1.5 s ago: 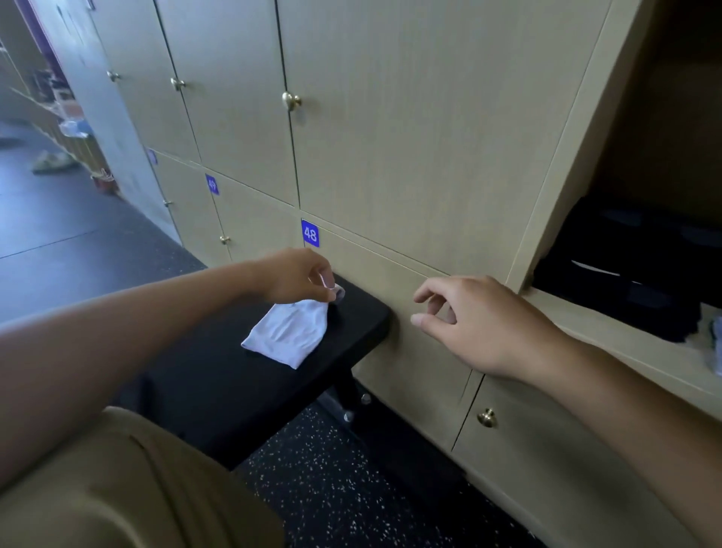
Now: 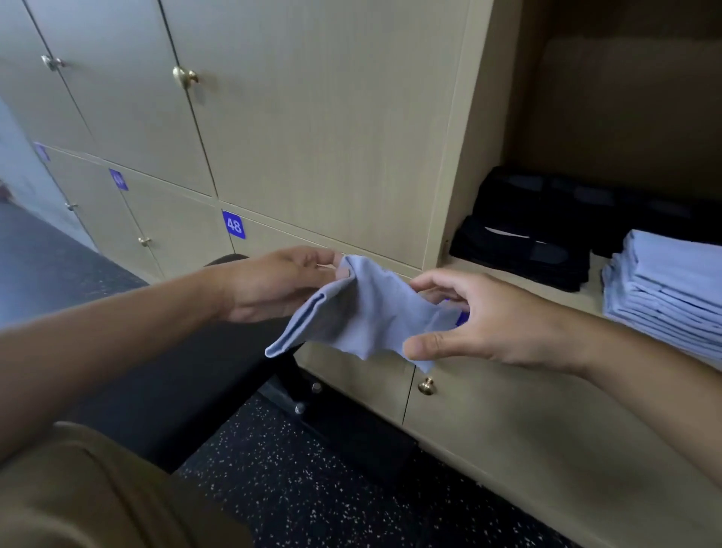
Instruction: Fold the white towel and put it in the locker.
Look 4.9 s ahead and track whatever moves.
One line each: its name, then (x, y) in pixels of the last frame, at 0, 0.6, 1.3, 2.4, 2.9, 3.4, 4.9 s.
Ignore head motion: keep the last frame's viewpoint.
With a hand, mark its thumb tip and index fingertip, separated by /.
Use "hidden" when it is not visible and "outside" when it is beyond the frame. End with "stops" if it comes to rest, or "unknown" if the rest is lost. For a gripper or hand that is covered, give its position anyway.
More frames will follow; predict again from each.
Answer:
pale blue-white fabric sleeve: (367, 311) (414, 304) (441, 289) (501, 289) (510, 286) (586, 235) (718, 257)
left hand: (353, 273)/(356, 287) (345, 220)/(378, 283) (365, 271)/(367, 279) (499, 230)/(484, 250) (509, 195)/(520, 243) (534, 216)/(499, 204) (679, 254)/(660, 230)
right hand: (401, 351)/(393, 302) (501, 276)/(492, 267) (540, 271)/(541, 265) (529, 221)/(506, 250) (528, 226)/(515, 244) (628, 212)/(661, 178) outside

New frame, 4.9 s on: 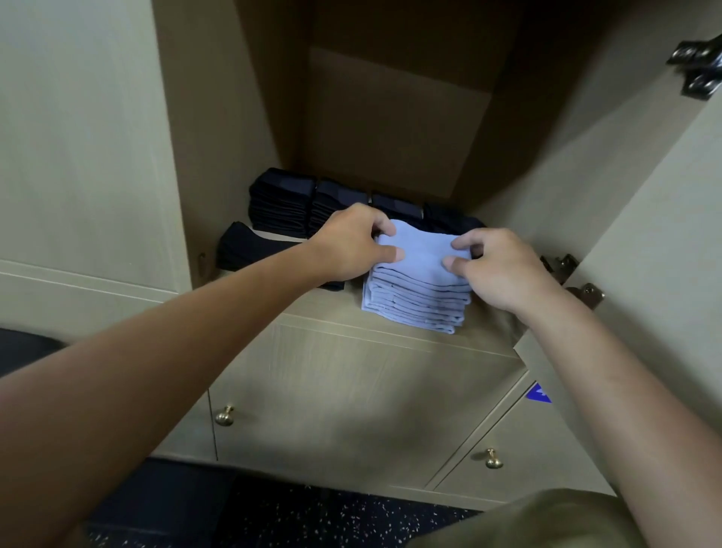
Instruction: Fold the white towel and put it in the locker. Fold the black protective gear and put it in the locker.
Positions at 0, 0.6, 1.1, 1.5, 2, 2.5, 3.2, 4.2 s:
left hand: (403, 249)/(393, 229) (357, 245)/(351, 249) (228, 297)/(211, 302) outside unknown
right hand: (448, 250)/(455, 235) (444, 238)/(444, 235) (295, 293)/(309, 296) (86, 388)/(107, 360) outside unknown

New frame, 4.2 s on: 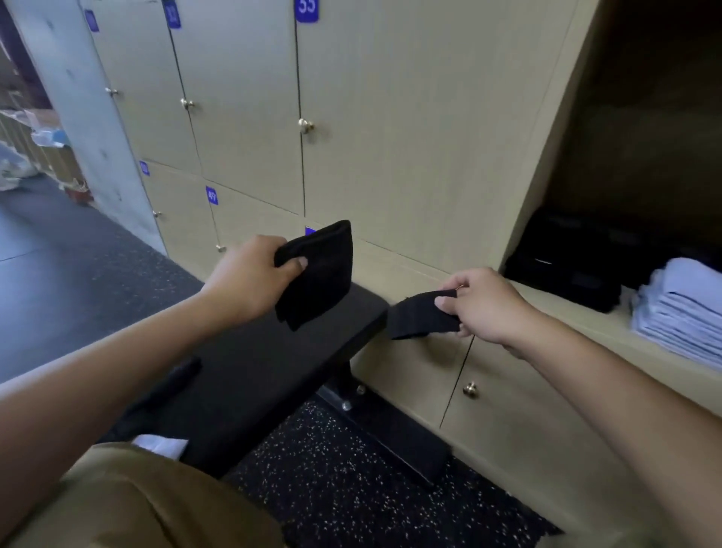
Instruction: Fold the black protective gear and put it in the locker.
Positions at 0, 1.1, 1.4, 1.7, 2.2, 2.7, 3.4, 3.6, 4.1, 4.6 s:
folded black sleeve: (316, 273) (484, 334) (497, 341) (488, 335) (492, 309) (451, 297) (447, 302) (445, 302) (451, 299) (475, 289)
narrow black strap with oval pad: (423, 315) (541, 309) (543, 330) (514, 312) (505, 279) (551, 248) (551, 263) (546, 268) (549, 270) hidden
left hand: (302, 256)/(291, 275) (533, 323)/(515, 303) (549, 313)/(526, 313) (514, 297)/(490, 308) (512, 260)/(500, 294) (471, 288)/(468, 287) (467, 292)/(464, 290) (466, 293)/(462, 291) (465, 286)/(464, 280) (478, 280)/(478, 257)
right hand: (438, 299)/(437, 301) (567, 281)/(561, 279) (570, 273)/(561, 273) (524, 316)/(541, 300) (495, 291)/(518, 276) (565, 269)/(570, 247) (558, 277)/(561, 260) (550, 286)/(552, 269) (553, 290)/(551, 269) (517, 262)/(518, 250)

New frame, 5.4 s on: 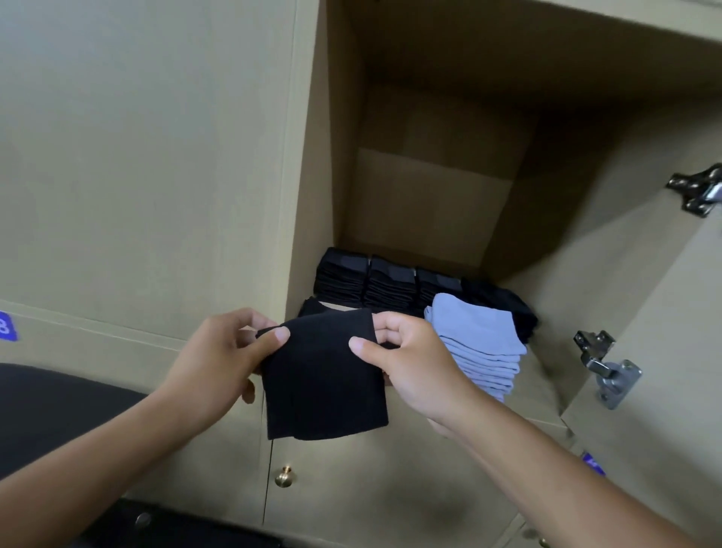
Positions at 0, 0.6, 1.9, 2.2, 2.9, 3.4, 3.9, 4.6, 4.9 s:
folded black sleeve: (325, 375) (416, 373) (392, 328) (396, 333) (502, 250) (502, 266) (495, 286) (481, 290) (493, 296)
left hand: (282, 329)/(281, 346) (380, 385)/(380, 368) (361, 335)/(362, 298) (365, 341)/(364, 296) (356, 363)/(360, 355) (362, 370)/(362, 363) (362, 383)/(361, 375) (357, 383)/(356, 373) (340, 379)/(340, 371)
right hand: (355, 341)/(346, 333) (404, 318)/(405, 301) (405, 310)/(407, 294) (412, 328)/(400, 304) (521, 247)/(514, 230) (518, 263)/(508, 250) (514, 288)/(506, 278) (471, 286)/(476, 279) (479, 278)/(482, 280)

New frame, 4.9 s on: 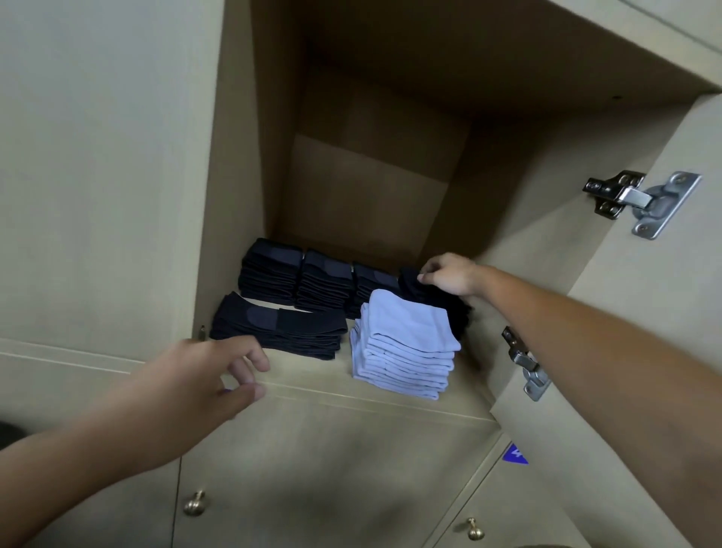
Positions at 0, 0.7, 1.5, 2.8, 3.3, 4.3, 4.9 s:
left hand: (263, 386)/(263, 377) (187, 372)/(180, 372) outside unknown
right hand: (417, 275)/(419, 277) (320, 313)/(311, 308) (32, 475)/(36, 440) outside outside outside outside

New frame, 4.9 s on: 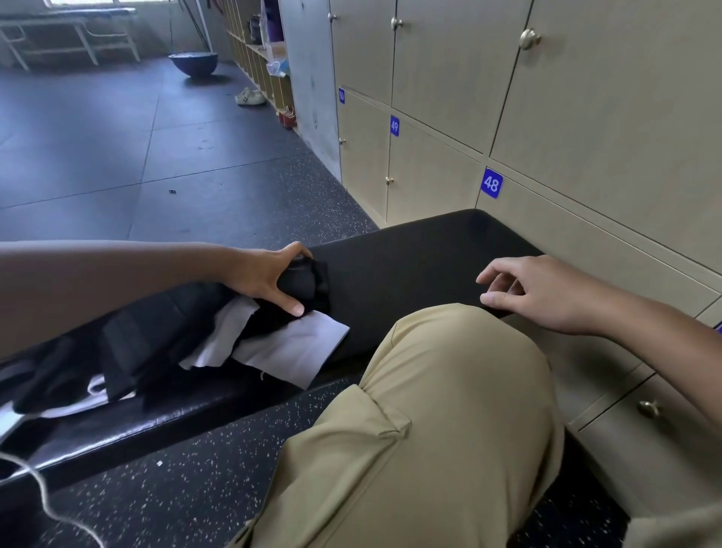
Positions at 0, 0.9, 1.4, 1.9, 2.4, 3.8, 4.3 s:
black wrist brace with velcro patch: (274, 311) (406, 227) (586, 224) outside outside outside outside
black padded strap: (300, 280) (447, 169) (616, 137) (706, 157) outside outside outside
left hand: (308, 317)/(310, 263) (462, 199)/(443, 150) (664, 155)/(589, 120) outside/(686, 183) outside outside outside
right hand: (480, 296)/(477, 286) (506, 269)/(505, 258) (660, 186)/(647, 194) outside outside outside outside

